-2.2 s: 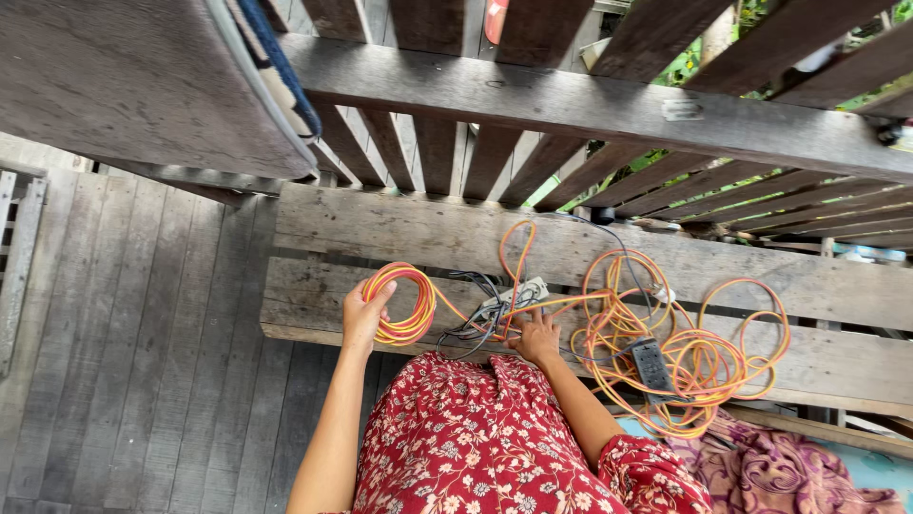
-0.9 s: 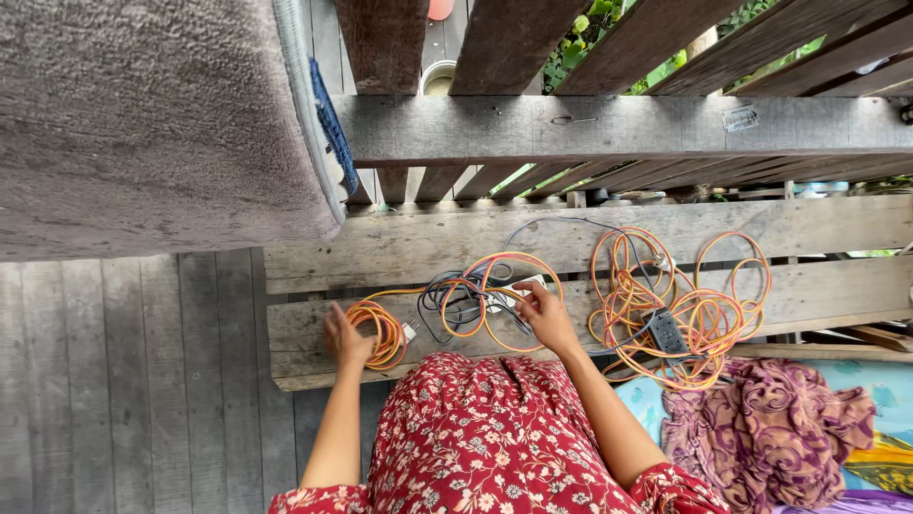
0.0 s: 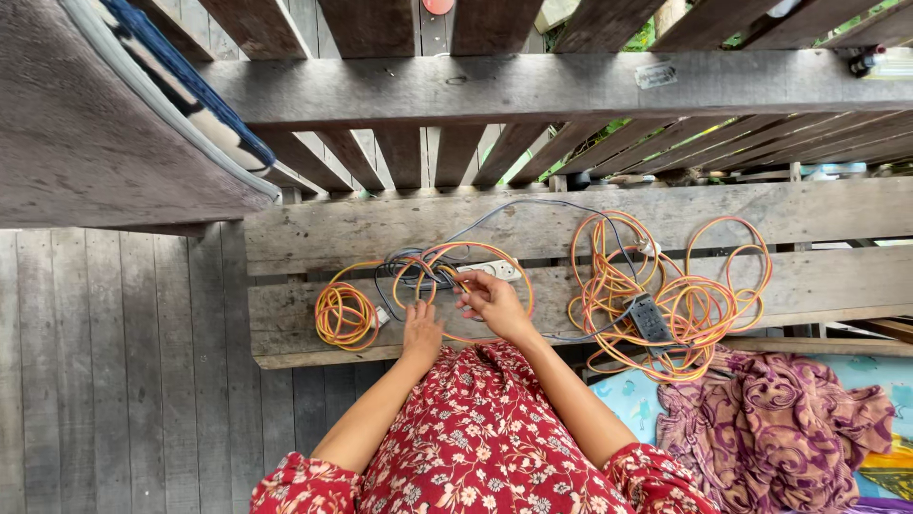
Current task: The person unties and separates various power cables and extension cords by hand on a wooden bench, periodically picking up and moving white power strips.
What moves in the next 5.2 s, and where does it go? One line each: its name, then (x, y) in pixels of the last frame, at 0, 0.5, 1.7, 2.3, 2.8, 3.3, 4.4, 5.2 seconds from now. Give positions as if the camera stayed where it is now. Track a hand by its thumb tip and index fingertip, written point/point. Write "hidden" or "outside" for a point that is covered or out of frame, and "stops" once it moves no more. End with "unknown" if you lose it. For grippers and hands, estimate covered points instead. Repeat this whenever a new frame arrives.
orange and yellow extension cord: (435, 271) (460, 262) (420, 279) (460, 258) (476, 267) (493, 284) (478, 256) (417, 258)
left hand: (439, 328)/(438, 320) (421, 286)/(421, 280) (335, 272)/(345, 255) (463, 277)/(469, 263) (465, 318)/(455, 290) (423, 299)/(419, 297) (403, 272)/(401, 272) (353, 278)/(361, 281)
right hand: (467, 299)/(457, 279) (539, 265)/(531, 245) (538, 274)/(541, 269) (485, 310)/(484, 283) (479, 287)/(470, 287) (587, 223)/(574, 222) (613, 225)/(591, 214) (515, 355)/(516, 343)

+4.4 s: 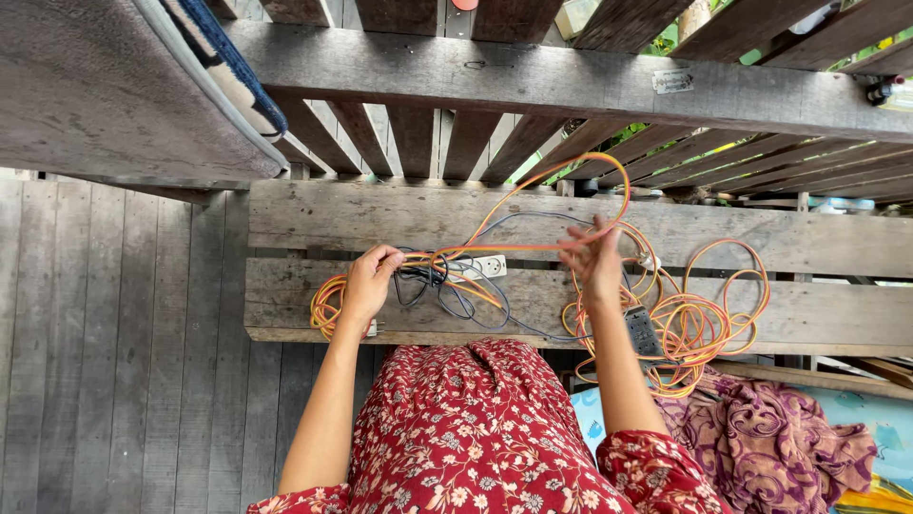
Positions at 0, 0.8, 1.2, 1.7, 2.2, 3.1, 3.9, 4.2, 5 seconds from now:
orange and yellow extension cord: (478, 248) (418, 243) (429, 255) (420, 239) stops
white three-socket power strip: (476, 267) (476, 267) (476, 267) (476, 267) (476, 267) (476, 267) (476, 267) (476, 267) (410, 305)
dark gray power cable: (435, 281) (435, 281) (433, 273) (415, 286) (391, 277) (388, 244) (357, 247) (359, 238) (386, 247)
left hand: (401, 256)/(399, 256) (350, 256)/(358, 260) (386, 260)/(387, 252) (418, 289)/(427, 281) (426, 303)/(425, 298) (432, 246)/(437, 246) (356, 261)/(366, 261) (354, 264)/(366, 263) (357, 259)/(359, 249)
right hand: (618, 231)/(597, 218) (505, 352)/(507, 340) (529, 312)/(523, 298) (497, 324)/(497, 296) (754, 306)/(764, 306) (449, 314)/(454, 269) (434, 300)/(432, 287) (423, 308)/(423, 276) (436, 327)/(440, 296)

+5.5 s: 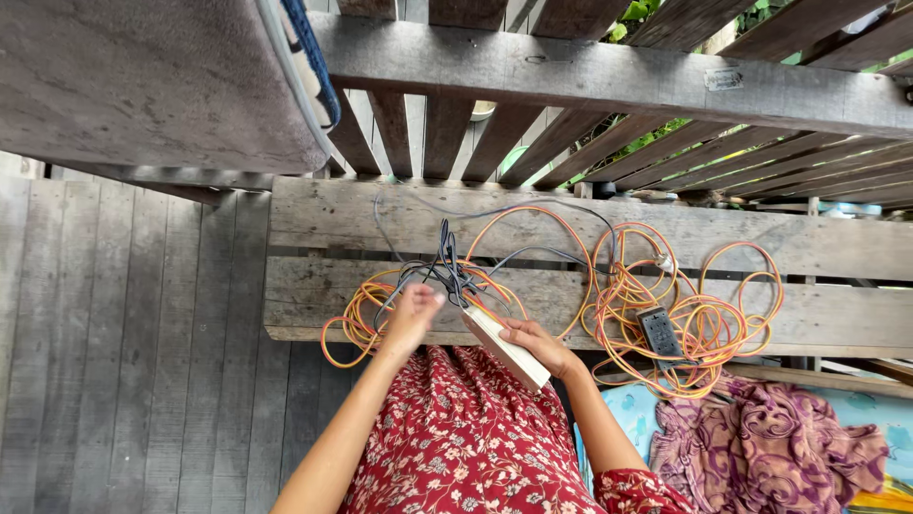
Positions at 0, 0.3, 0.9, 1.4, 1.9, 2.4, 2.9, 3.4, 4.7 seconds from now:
orange and yellow extension cord: (482, 278) (482, 278) (520, 271) (497, 284) (486, 281) (487, 276) (482, 296) (397, 320) (420, 262)
white three-socket power strip: (506, 347) (492, 354) (398, 318) (421, 322) (416, 322) (431, 279) (462, 281) (524, 253) (529, 258)
dark gray power cable: (447, 267) (447, 269) (470, 272) (478, 274) (471, 274) (470, 266) (466, 255) stops
left hand: (443, 297)/(432, 291) (486, 314)/(474, 305) (416, 272)/(409, 258) (457, 283)/(457, 255) (457, 287)/(455, 258) (428, 251)/(408, 246) (435, 273)/(426, 274) (370, 306)/(363, 301) (402, 268)/(404, 266)
right hand: (503, 334)/(491, 327) (489, 337)/(480, 329) (559, 280)/(559, 272) (535, 306)/(533, 297) (476, 265)/(463, 269) (492, 270)/(480, 264) (483, 277)/(486, 258) (548, 256)/(556, 250) (538, 269)/(543, 258)

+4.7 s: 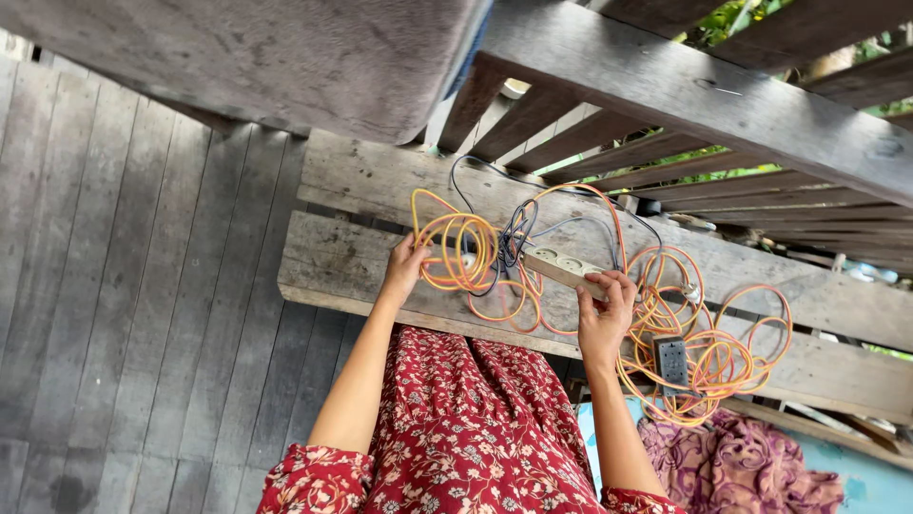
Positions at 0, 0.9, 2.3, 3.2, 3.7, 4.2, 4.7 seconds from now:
orange and yellow extension cord: (456, 253) (579, 290) stops
white three-socket power strip: (566, 270) (663, 319) (614, 234) (630, 221) (630, 223) (611, 259) (493, 340)
dark gray power cable: (509, 248) (507, 255) (555, 257) (567, 256) (560, 258) (518, 265) (524, 252)
left hand: (428, 249)/(429, 247) (503, 263)/(491, 229) (536, 278)/(529, 263) (544, 269)/(535, 260) (571, 313)/(564, 303) (501, 263)/(512, 274) (494, 275)/(498, 281)
right hand: (580, 287)/(589, 278) (687, 351)/(702, 343) (638, 239)/(647, 233) (663, 213)/(690, 181) (637, 229)/(671, 193) (611, 283)/(628, 230) (572, 297)/(561, 270)

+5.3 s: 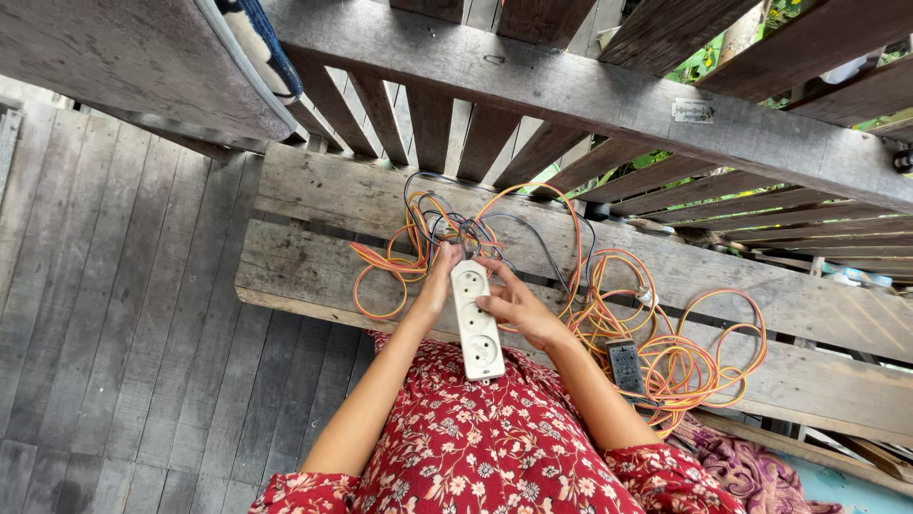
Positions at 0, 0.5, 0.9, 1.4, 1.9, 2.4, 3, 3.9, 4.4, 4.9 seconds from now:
orange and yellow extension cord: (428, 254) (428, 254) (428, 254) (428, 254) (457, 272) (460, 282) (456, 283) (456, 263) (481, 277) (463, 275)
white three-socket power strip: (476, 320) (532, 261) (498, 319) (550, 245) (499, 232) (486, 260) (488, 251) (486, 276) (398, 314) (351, 344)
dark gray power cable: (451, 233) (459, 256) (453, 240) (458, 257) (448, 263) (434, 259) (434, 252) (451, 261) stops
left hand: (445, 249)/(465, 253) (435, 297)/(434, 290) (473, 274)/(470, 227) (435, 282)/(451, 270) (443, 288)/(456, 275) (461, 280)/(449, 269) (456, 268)/(446, 250) (488, 310)/(448, 234) (406, 344)/(392, 276) (341, 381)/(365, 322)
right hand: (478, 299)/(476, 264) (538, 260)/(565, 217) (505, 318)/(505, 270) (561, 253)/(604, 213) (506, 239)/(540, 192) (494, 258)/(510, 208) (491, 270)/(509, 223) (500, 272)/(510, 235) (528, 264)/(531, 249) (519, 274)/(537, 256)

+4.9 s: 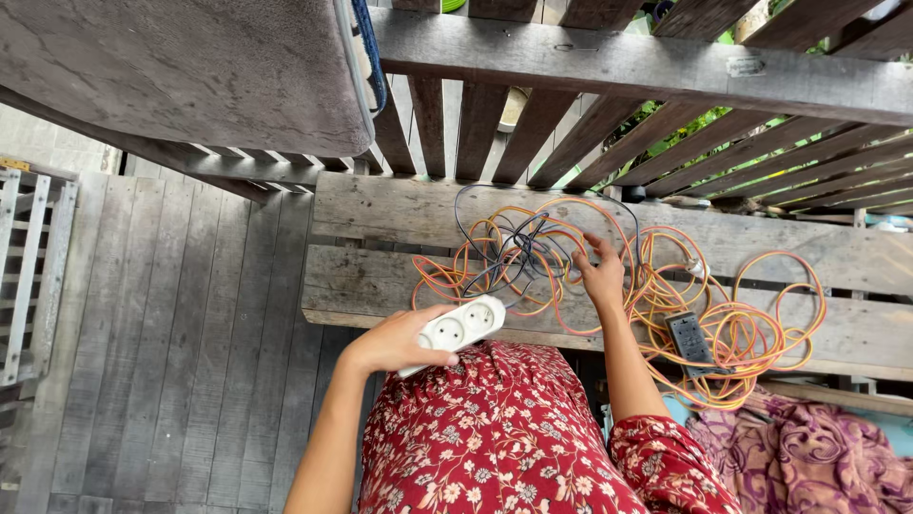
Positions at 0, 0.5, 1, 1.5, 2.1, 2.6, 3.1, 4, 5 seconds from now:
orange and yellow extension cord: (521, 264) (532, 246) stops
white three-socket power strip: (452, 333) (528, 334) (573, 385) (622, 385) (645, 306) (598, 288) (557, 342) (545, 330) (449, 311)
dark gray power cable: (521, 250) (521, 250) (498, 231) (491, 236) (538, 230) (545, 199) (529, 215) (523, 264) (529, 258)
left hand: (454, 366)/(457, 312) (528, 363)/(525, 305) (498, 284)/(499, 258) (497, 266)/(492, 248) (534, 256)/(531, 248) (540, 227)/(548, 218) (541, 245)/(558, 228) (539, 319)/(524, 295) (460, 275)/(467, 278)
right hand: (575, 254)/(589, 235) (553, 317)/(554, 296) (564, 354)/(572, 318) (608, 358)/(613, 321) (644, 277)/(646, 250) (604, 278)/(620, 257) (541, 321)/(544, 289) (549, 310)/(544, 288) (598, 298)/(599, 300)

